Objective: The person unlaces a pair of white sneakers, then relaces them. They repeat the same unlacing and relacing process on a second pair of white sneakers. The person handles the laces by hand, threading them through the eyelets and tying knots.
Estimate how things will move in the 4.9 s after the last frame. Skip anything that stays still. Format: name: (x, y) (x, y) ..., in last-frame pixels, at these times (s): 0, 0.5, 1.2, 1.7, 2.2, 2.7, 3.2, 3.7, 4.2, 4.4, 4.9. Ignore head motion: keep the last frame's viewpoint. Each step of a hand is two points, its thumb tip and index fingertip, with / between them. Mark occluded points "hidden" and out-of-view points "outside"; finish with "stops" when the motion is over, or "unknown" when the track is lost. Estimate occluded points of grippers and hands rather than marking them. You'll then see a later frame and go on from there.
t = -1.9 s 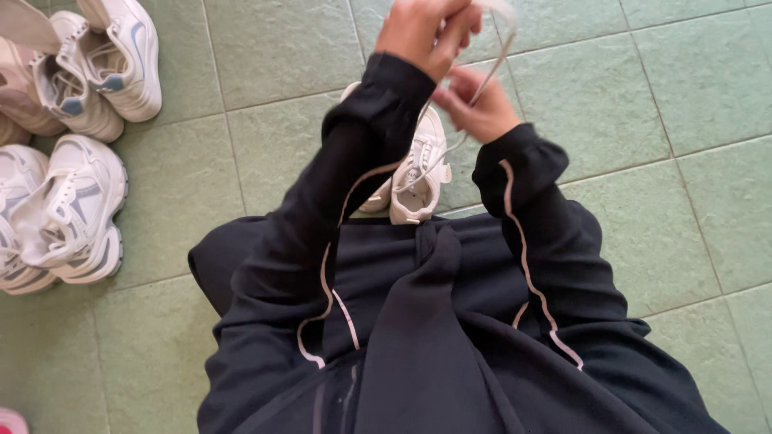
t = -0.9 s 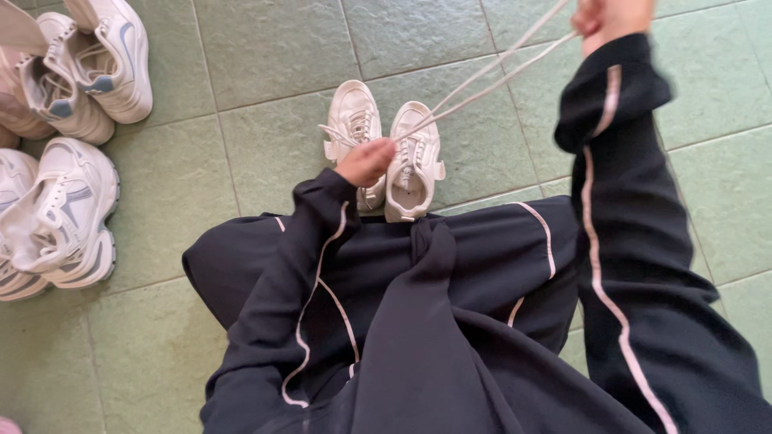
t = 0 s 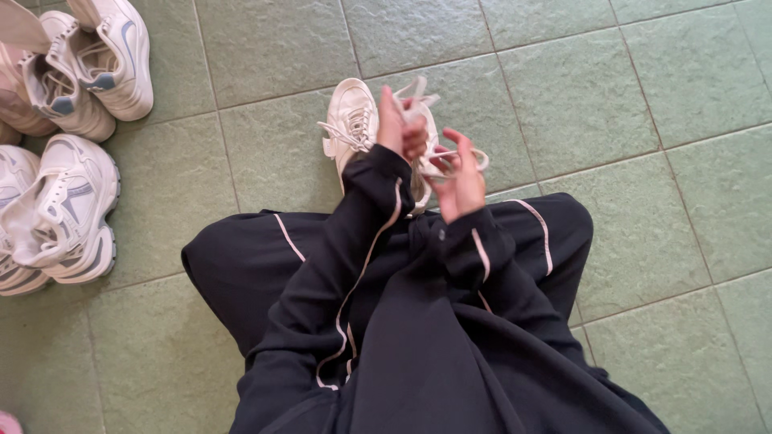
white sneaker: (425, 163) (425, 163) (421, 143) (413, 141) (411, 138) (448, 123) stops
white sneaker: (351, 133) (351, 133) (351, 133) (351, 133) (354, 133) (390, 142) (393, 145) stops
white shoelace: (434, 133) (483, 115) (415, 162) (414, 159) (451, 124) stops
white shoelace: (350, 131) (350, 131) (350, 131) (350, 131) (350, 131) (350, 131) (378, 138) (384, 138) (381, 131) (377, 124) (380, 141)
left hand: (388, 98)/(413, 111) (421, 151)/(420, 131) (405, 143)/(404, 138) (406, 145)/(403, 140) (381, 152)/(366, 122) (383, 180)/(357, 143) (395, 171)/(392, 140) (399, 153)/(398, 144) (290, 109)/(293, 107) (227, 98)/(227, 96) (400, 170)/(393, 155)
right hand: (463, 139)/(442, 133) (492, 91)/(482, 98) (417, 162)/(417, 162) (409, 187)/(412, 156) (416, 199)/(416, 185) (440, 164)/(446, 146) (413, 159)/(419, 155) (419, 145)/(420, 144) (492, 120)/(487, 116) (568, 82)/(562, 86) (415, 150)/(404, 135)

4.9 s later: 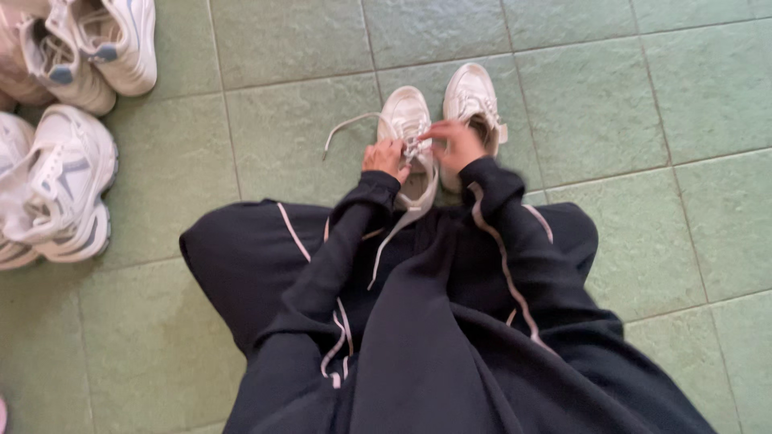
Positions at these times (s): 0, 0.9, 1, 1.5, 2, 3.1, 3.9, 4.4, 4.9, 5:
white shoelace: (411, 145) (418, 146) (417, 145) (407, 155) (402, 153) (457, 133) (431, 153) (419, 151) (415, 148) (409, 143)
left hand: (412, 168)/(406, 152) (311, 97)/(298, 82) (306, 117)/(264, 86) (414, 170)/(400, 152) (409, 166)/(396, 154) (413, 160)/(415, 143) (414, 151)/(423, 145) (381, 121)/(384, 89) (379, 103)/(378, 105) (347, 72)/(340, 69)
right hand: (430, 149)/(420, 133) (536, 106)/(538, 120) (532, 136)/(565, 107) (417, 145)/(418, 143) (419, 144)/(412, 140) (508, 99)/(553, 70) (422, 180)/(431, 173) stops

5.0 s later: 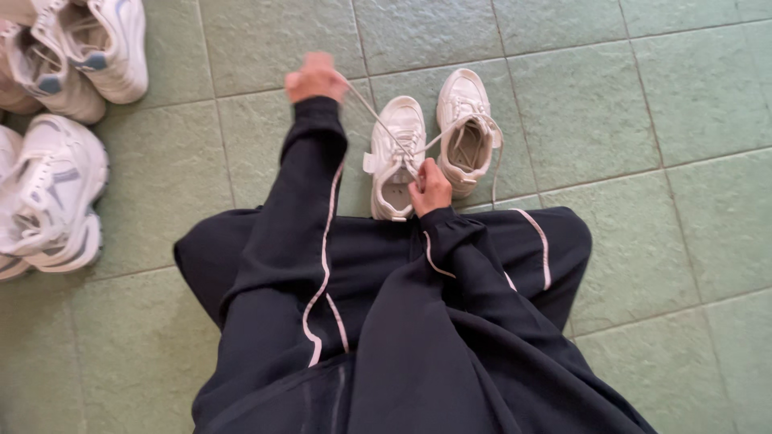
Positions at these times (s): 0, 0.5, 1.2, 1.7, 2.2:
white shoelace: (398, 142) (407, 139) (401, 136) (419, 131) (416, 127)
left hand: (340, 76)/(332, 74) (400, 169)/(387, 142) (396, 166)/(385, 151) (396, 170)/(392, 155) (392, 171)/(389, 158)
right hand: (416, 182)/(424, 174) (423, 140)/(423, 132) (422, 129)/(409, 107) (452, 115)/(445, 107) (449, 92)/(443, 91)

